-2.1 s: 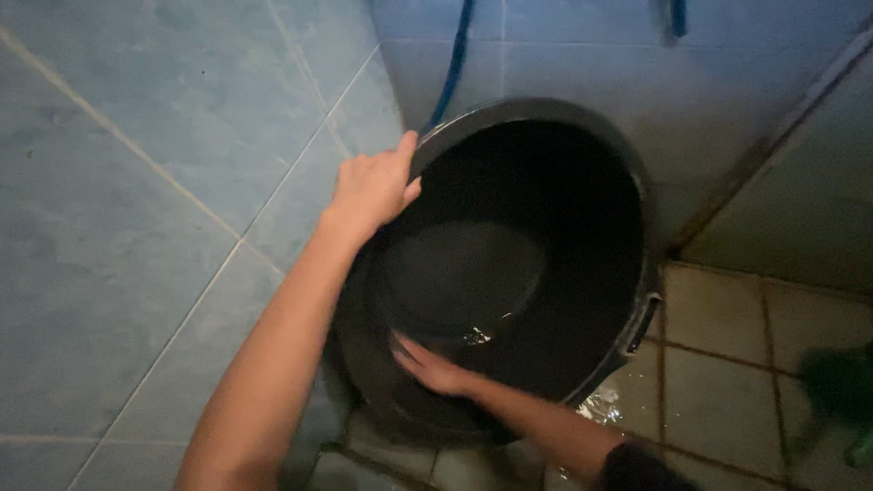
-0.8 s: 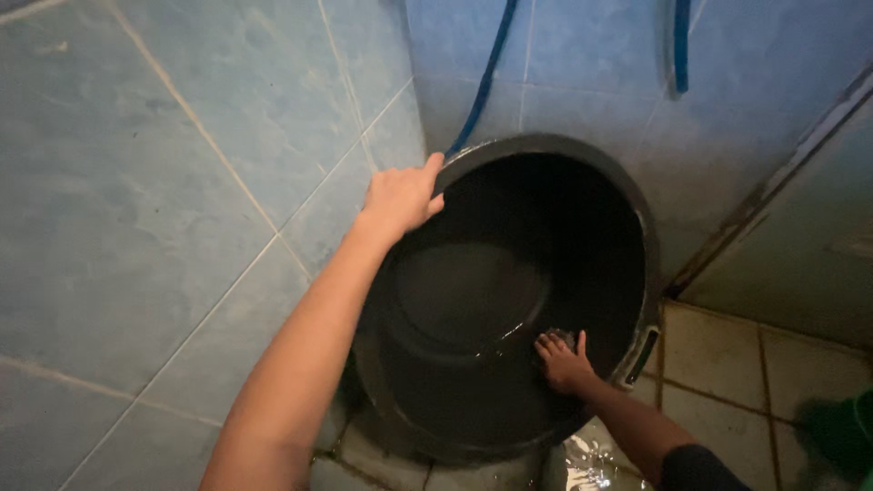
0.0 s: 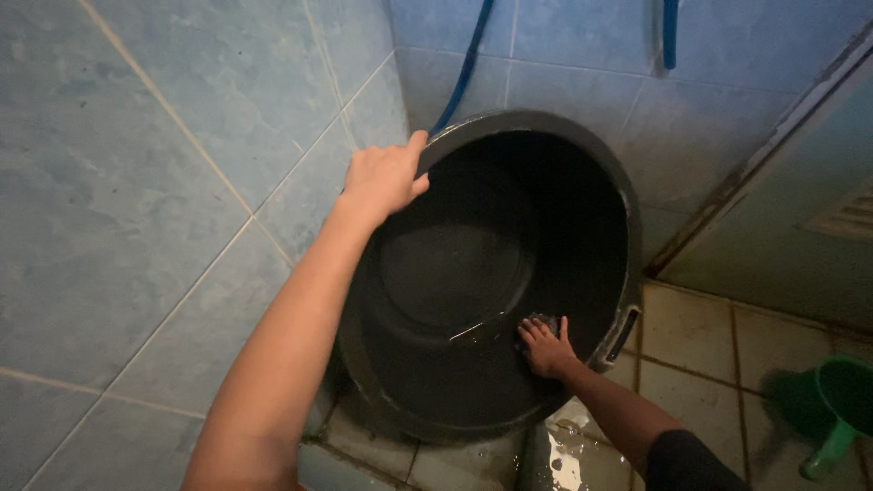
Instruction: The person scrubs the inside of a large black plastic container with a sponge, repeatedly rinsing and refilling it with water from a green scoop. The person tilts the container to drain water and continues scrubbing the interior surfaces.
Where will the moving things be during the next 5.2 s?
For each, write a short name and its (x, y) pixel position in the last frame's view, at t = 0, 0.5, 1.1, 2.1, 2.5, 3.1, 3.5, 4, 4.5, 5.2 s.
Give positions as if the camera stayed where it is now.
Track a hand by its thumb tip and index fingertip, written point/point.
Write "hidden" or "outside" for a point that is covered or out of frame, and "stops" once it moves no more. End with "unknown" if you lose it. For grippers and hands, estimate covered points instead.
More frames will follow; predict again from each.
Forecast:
large black plastic tub: (488, 274) (488, 273) (490, 274) (492, 272) (493, 271) (491, 267) (487, 264) (484, 269) (481, 284) (479, 298)
dark grey scrubbing sponge: (539, 330) (538, 331) (541, 331) (542, 330) (541, 332) (436, 366) (419, 369) (460, 370) (520, 364) (440, 383)
right hand: (526, 351)/(521, 325) (527, 352)/(522, 325) (526, 351)/(524, 326) (528, 350)/(524, 325) (526, 351)/(523, 327) (428, 371)/(433, 362) (414, 378)/(407, 353) (434, 377)/(435, 351) (515, 377)/(508, 357) (431, 381)/(431, 363)

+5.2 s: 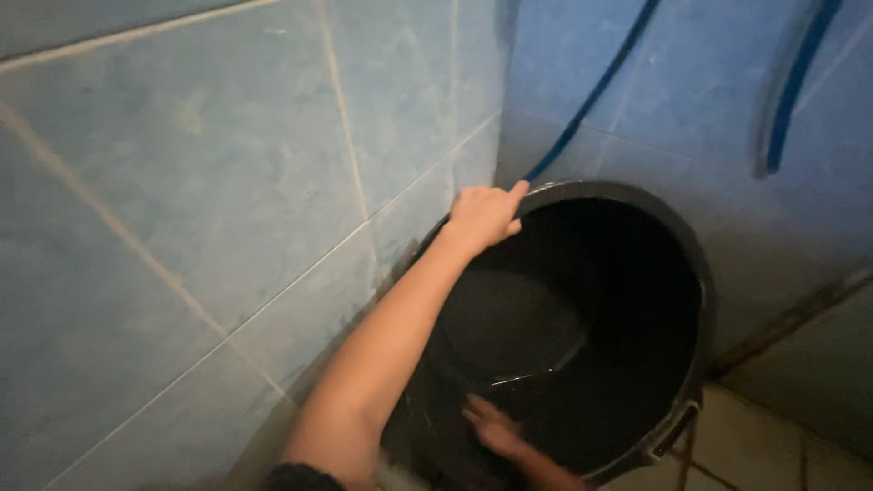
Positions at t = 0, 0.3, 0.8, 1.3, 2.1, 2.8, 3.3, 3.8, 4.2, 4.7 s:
large black plastic tub: (548, 338) (554, 331) (542, 318) (542, 320) (545, 319) (552, 322) (555, 317) (555, 329) (533, 334) (553, 444)
dark grey scrubbing sponge: (475, 413) (432, 372) (571, 409) (545, 425) (451, 407) (421, 343) (629, 266) (424, 315) (476, 464) outside
left hand: (518, 225)/(522, 187) (517, 225)/(520, 189) (508, 230)/(513, 192) (508, 233)/(512, 197) (512, 231)/(523, 201) (515, 232)/(508, 213) (523, 231)/(529, 206) (518, 235)/(518, 209) (497, 239)/(501, 209) (444, 355)/(438, 331)
right hand: (468, 407)/(470, 391) (428, 381)/(426, 358) (541, 438)/(544, 407) (530, 439)/(531, 421) (431, 408)/(432, 382) (426, 367)/(421, 341) (642, 306)/(628, 280) (424, 323)/(427, 307) outside/(467, 452) outside

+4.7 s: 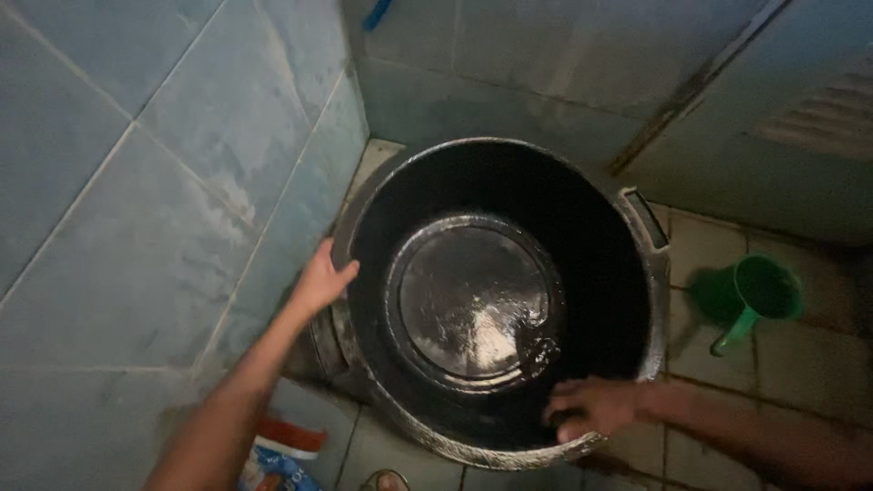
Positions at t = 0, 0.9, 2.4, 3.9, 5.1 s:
large black plastic tub: (494, 300) (503, 276) (503, 272) (492, 265) (482, 270)
dark grey scrubbing sponge: (562, 413) (529, 253) (560, 301) (450, 205) (392, 291)
left hand: (359, 261)/(343, 237) (364, 241)/(354, 182) (365, 239)/(353, 182) (365, 231)/(354, 179) (350, 233)/(342, 182)
right hand: (575, 451)/(556, 420) (508, 255)/(551, 245) (564, 328)/(541, 306) (427, 222)/(438, 192) (396, 326)/(382, 287)

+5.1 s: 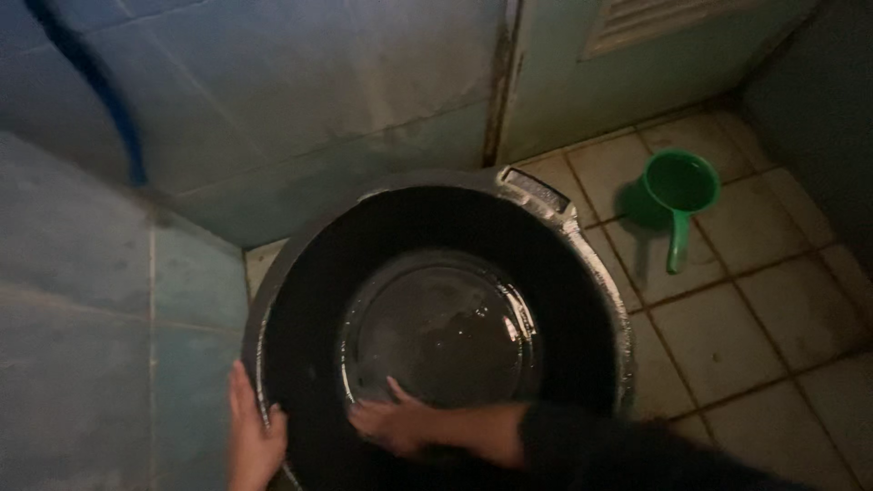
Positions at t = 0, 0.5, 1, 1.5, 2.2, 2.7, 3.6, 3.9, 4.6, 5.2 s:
large black plastic tub: (439, 348) (435, 346) (446, 367) (441, 366) (442, 377) (445, 380) (435, 375) (439, 374) (428, 369) (438, 374)
dark grey scrubbing sponge: (364, 416) (408, 435) (444, 450) (361, 320) (525, 388) (361, 413) (465, 454) (353, 356) (430, 307) (360, 388)
right hand: (390, 452)/(352, 420) (426, 464)/(396, 451) (467, 480)/(435, 475) (363, 349)/(345, 328) (527, 420)/(521, 396) (356, 447)/(345, 409) (479, 489)/(454, 467) (362, 390)/(342, 361) (414, 320)/(410, 310) (377, 410)/(348, 394)

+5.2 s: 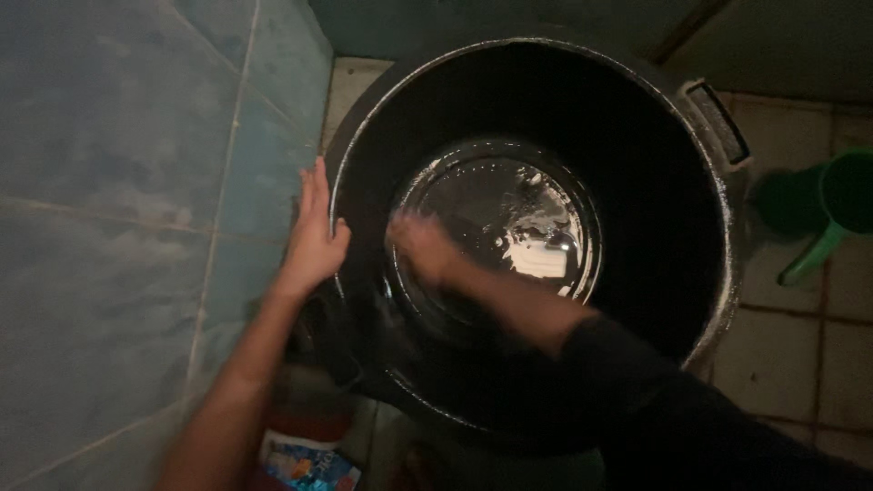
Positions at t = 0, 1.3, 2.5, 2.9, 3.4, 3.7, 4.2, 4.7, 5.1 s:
large black plastic tub: (522, 241) (533, 246) (533, 246) (533, 246) (533, 246) (533, 246) (533, 246) (535, 221) (533, 216)
dark grey scrubbing sponge: (406, 229) (533, 209) (536, 175) (460, 250) (441, 237) (464, 223) (498, 223) (449, 255) (391, 128)
green plastic water scoop: (846, 198) (846, 198) (624, 64) (654, 158) outside (819, 248) (815, 228) stops
left hand: (340, 223)/(313, 159) (540, 222)/(527, 197) (560, 184)/(542, 163) (466, 267)/(459, 234) (447, 255)/(435, 223) (470, 236)/(455, 210) (512, 231)/(498, 191) (362, 228)/(316, 173) (347, 205)/(329, 167)
right hand: (415, 256)/(392, 230) (854, 125)/outside (607, 144)/(592, 137) (698, 233)/(711, 251) (847, 241)/(836, 252) (823, 256)/(828, 258) (497, 259)/(492, 194) (450, 268)/(430, 251) (368, 182)/(379, 142)

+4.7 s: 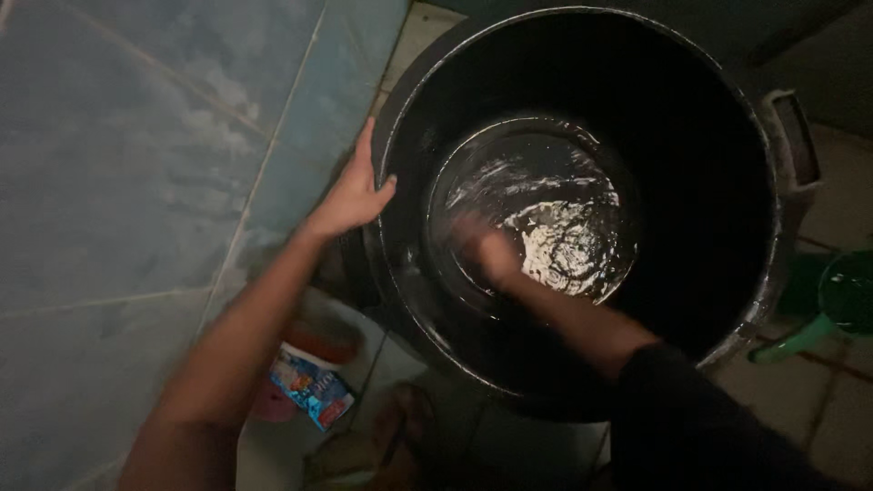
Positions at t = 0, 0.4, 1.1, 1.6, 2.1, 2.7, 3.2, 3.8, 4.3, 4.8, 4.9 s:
dark grey scrubbing sponge: (471, 232) (449, 87) (417, 247) (439, 280) (497, 336) (498, 343) (717, 280) (596, 42) (426, 208) (431, 191) (513, 119)
left hand: (396, 179)/(366, 114) (388, 152)/(380, 111) (388, 147)/(376, 104) (408, 164)/(375, 105) (401, 159)/(382, 101) (404, 162)/(387, 104) (411, 160)/(399, 97) (399, 166)/(391, 100) (406, 160)/(399, 98) stops
right hand: (468, 245)/(454, 224) (413, 135)/(434, 99) (423, 286)/(408, 242) (444, 302)/(428, 267) (517, 364)/(498, 325) (522, 374)/(502, 334) (760, 251)/(767, 208) (670, 93)/(604, 71) (439, 239)/(443, 219) (457, 227)/(445, 196) (499, 140)/(482, 131)

